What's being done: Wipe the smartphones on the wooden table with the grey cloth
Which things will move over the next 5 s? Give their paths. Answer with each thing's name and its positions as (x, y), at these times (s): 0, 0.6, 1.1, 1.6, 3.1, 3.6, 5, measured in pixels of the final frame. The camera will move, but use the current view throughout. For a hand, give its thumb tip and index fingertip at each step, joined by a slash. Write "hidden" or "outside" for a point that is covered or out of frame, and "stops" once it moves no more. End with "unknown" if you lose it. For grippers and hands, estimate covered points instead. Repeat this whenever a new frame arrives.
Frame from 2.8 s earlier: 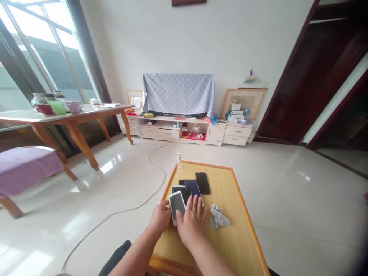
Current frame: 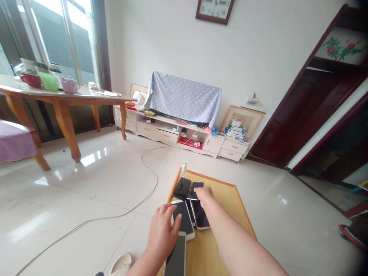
white smartphone: (176, 257) (176, 257) (176, 257) (176, 257) (176, 257) (176, 257) (179, 267)
black smartphone with rounded corners: (200, 215) (198, 217) (200, 258) outside stops
dark blue smartphone with red edge: (209, 214) (209, 214) (209, 214) (209, 222) (190, 212) (192, 201) (196, 205)
white-edged smartphone: (195, 191) (195, 204) (195, 218) (195, 218) (190, 201) (188, 200) (197, 216)
left hand: (179, 217)/(178, 210) (182, 227)/(177, 216) (181, 231)/(177, 219) (182, 234)/(178, 220) (177, 230)/(177, 218) (177, 229)/(178, 217) outside/(187, 256)
right hand: (195, 188)/(197, 189) (197, 214)/(199, 212) (203, 252)/(206, 237) (212, 237)/(221, 218) (185, 228)/(197, 213) (186, 209)/(197, 206) outside

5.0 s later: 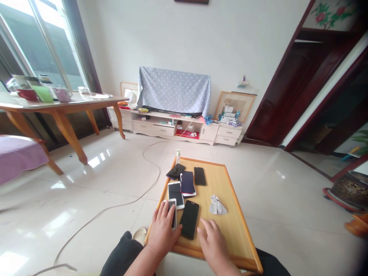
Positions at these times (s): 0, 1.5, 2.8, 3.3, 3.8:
black smartphone with sticker on back: (200, 176) (200, 176) (200, 176) (200, 176) (208, 188)
white smartphone: (171, 213) (168, 218) (179, 207) stops
black smartphone with rounded corners: (189, 219) (189, 219) (195, 213) (193, 208) (191, 204)
left hand: (177, 225)/(175, 206) (172, 234)/(169, 223) (205, 215)/(204, 204) (225, 190)/(218, 179) (233, 211)/(231, 202)
right hand: (202, 229)/(200, 219) (207, 235)/(203, 227) (229, 215)/(225, 208) (236, 208)/(234, 213) (251, 208)/(246, 208)

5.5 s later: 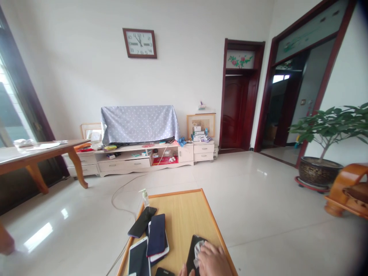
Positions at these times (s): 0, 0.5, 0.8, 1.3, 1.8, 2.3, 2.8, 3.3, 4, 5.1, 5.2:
grey cloth: (198, 251) (198, 263) (209, 258) (213, 268) outside outside (211, 275) (212, 254) outside outside outside
black smartphone with sticker on back: hidden hidden hidden (201, 274) (203, 268) (206, 270) (206, 271) (205, 273) (208, 267) (205, 272) (204, 272)
right hand: (203, 263)/(198, 264) (209, 266)/(202, 261) (219, 262)/(211, 262) outside/(210, 261) outside outside outside (213, 271)/(205, 259) outside outside outside

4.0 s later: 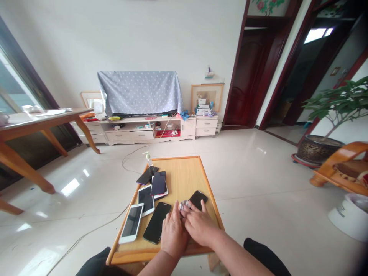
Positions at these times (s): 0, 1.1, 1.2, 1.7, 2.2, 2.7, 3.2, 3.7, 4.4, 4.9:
grey cloth: (184, 207) (204, 202) (199, 206) (192, 200) (198, 202) (191, 221) (199, 210) (198, 211) (211, 190) (209, 187)
black smartphone with sticker on back: (195, 204) (194, 207) (193, 207) (194, 210) (194, 208) (198, 206) (198, 208) (202, 204) (202, 206) (202, 196)
left hand: (183, 222)/(177, 203) (188, 225)/(180, 205) (187, 225)/(180, 205) (188, 224)/(180, 204) (191, 223)/(186, 211) (193, 224)/(189, 214) (195, 225)/(191, 218) (194, 219)/(192, 217) (199, 218)/(198, 213) (198, 207)/(195, 202)
right hand: (186, 214)/(180, 206) (200, 211)/(196, 208) (198, 213)/(194, 211) (192, 206)/(188, 201) (198, 209)/(194, 205) (198, 217)/(196, 219) (204, 209)/(205, 211) (196, 210)/(199, 214) (210, 183)/(210, 191) (210, 185)/(214, 194)

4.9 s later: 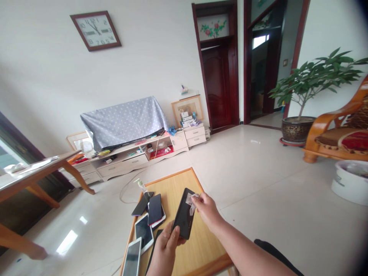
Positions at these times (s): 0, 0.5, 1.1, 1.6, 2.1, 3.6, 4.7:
grey cloth: (191, 202) (192, 204) (198, 199) (184, 217) (190, 205) (200, 206) (194, 218)
black smartphone with sticker on back: (185, 214) (186, 213) (189, 216) (177, 205) (181, 207) (189, 221) (188, 230)
left hand: (179, 228)/(181, 222) (182, 227)/(183, 221) (184, 232)/(185, 226) (173, 221)/(176, 215) (176, 222)/(180, 217) (191, 238)/(180, 221) (186, 251)/(177, 230)
right hand: (191, 200)/(198, 207) (190, 202)/(197, 209) (198, 189)/(201, 197) (182, 214)/(188, 220) (188, 202)/(195, 210) (195, 202)/(195, 207) (196, 219)/(191, 211)

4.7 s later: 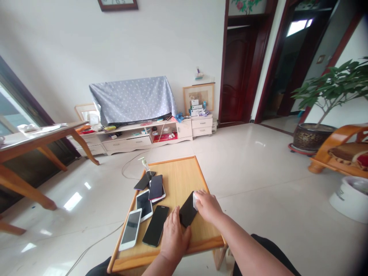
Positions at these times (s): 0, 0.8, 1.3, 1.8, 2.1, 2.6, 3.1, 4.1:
grey cloth: (195, 200) (179, 211) (192, 193) (197, 193) (190, 211) (181, 210) (182, 205) (204, 194)
black smartphone with sticker on back: (189, 209) (185, 207) (184, 210) (187, 209) (188, 208) (188, 204) (189, 203) (195, 189)
left hand: (185, 227)/(178, 208) (183, 225)/(170, 204) (183, 227)/(174, 205) (185, 227)/(176, 205) (185, 227)/(175, 205) (184, 223)/(173, 203) (185, 225)/(175, 204) (193, 203)/(190, 195)
right hand: (197, 201)/(193, 193) (183, 213)/(176, 209) (189, 201)/(187, 194) (195, 205)/(192, 200) (191, 217)/(184, 217) (181, 215)/(176, 212) (182, 212)/(178, 205) (207, 203)/(201, 199)

